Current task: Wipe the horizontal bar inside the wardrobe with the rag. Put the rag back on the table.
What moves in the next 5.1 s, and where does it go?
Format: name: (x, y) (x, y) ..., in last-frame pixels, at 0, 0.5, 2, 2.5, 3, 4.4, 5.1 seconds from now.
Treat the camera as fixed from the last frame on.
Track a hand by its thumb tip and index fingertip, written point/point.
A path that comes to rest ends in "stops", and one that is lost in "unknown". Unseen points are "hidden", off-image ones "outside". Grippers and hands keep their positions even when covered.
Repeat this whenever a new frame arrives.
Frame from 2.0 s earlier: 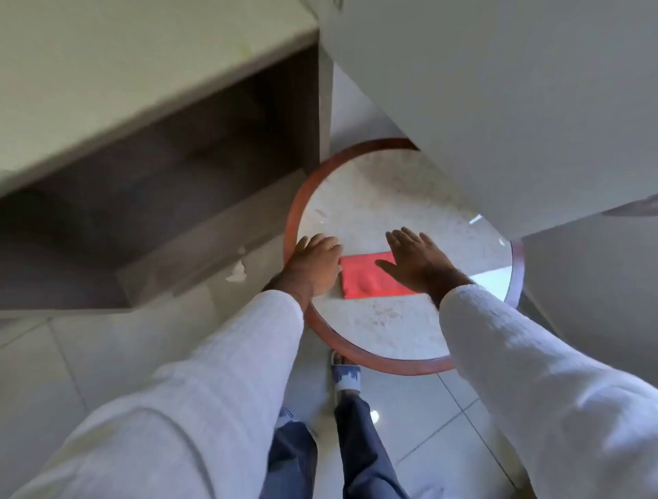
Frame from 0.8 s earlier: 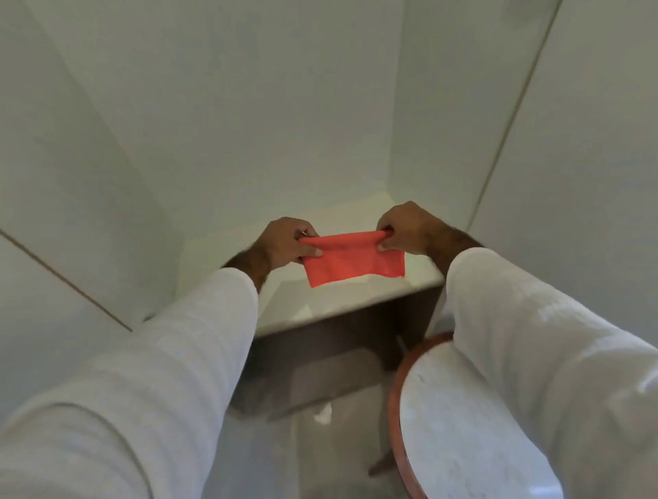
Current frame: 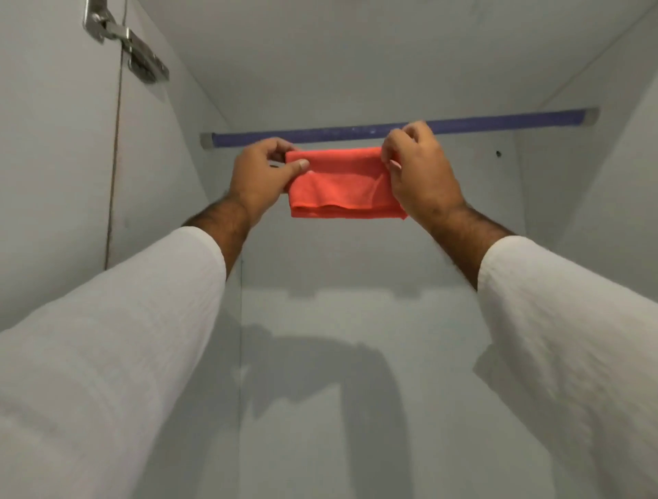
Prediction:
red rag: (344, 183) (328, 134) (499, 131) (541, 136) (387, 143) (434, 453) hidden
left hand: (306, 166)/(298, 157) (307, 115)/(300, 108) (460, 144)/(415, 114) (462, 146)/(427, 106) (338, 148)/(304, 119) (389, 380)/(379, 384) unknown
right hand: (399, 163)/(389, 158) (354, 117)/(352, 109) (477, 128)/(481, 105) (512, 121)/(517, 102) (358, 139)/(364, 114) (481, 393)/(485, 391) unknown

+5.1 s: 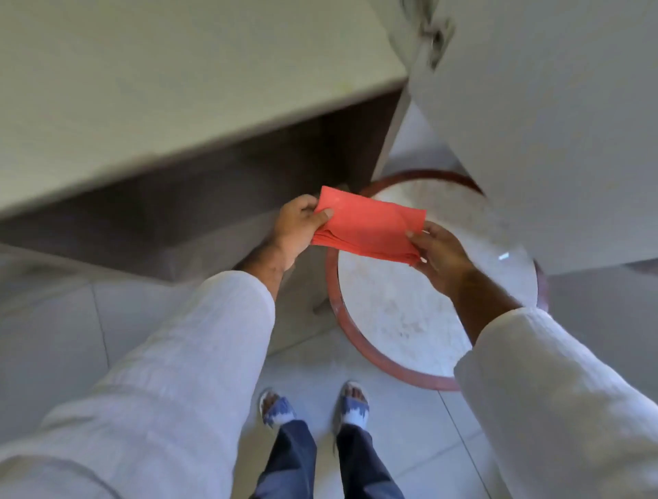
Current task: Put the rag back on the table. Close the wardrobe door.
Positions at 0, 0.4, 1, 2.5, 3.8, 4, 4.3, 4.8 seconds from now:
red rag: (370, 226) (407, 297) (440, 318) hidden hidden hidden hidden hidden
left hand: (337, 222)/(332, 222) (378, 296)/(371, 292) (409, 140)/(379, 74) unknown
right hand: (410, 238)/(410, 230) (433, 301)/(438, 300) (434, 142)/(490, 74) unknown

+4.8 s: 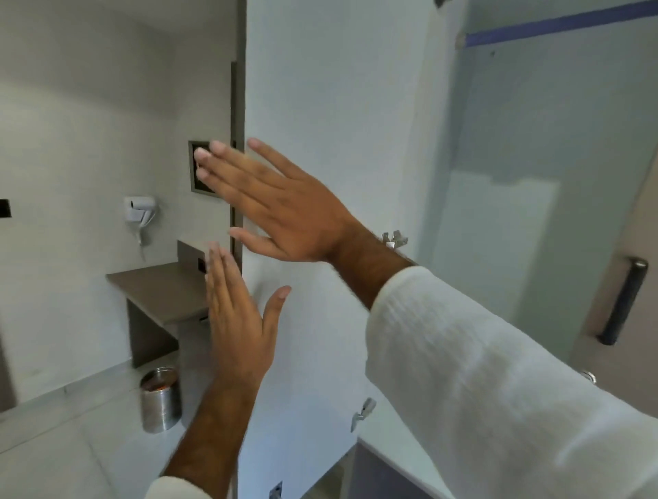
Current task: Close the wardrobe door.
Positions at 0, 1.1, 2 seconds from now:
wooden wardrobe door with black handle: (314, 247) (462, 236) (461, 234)
left hand: (288, 281)/(224, 248) (508, 231)/(507, 197) (582, 230)/(564, 193)
right hand: (235, 223)/(217, 168) (571, 265)/(579, 204) outside

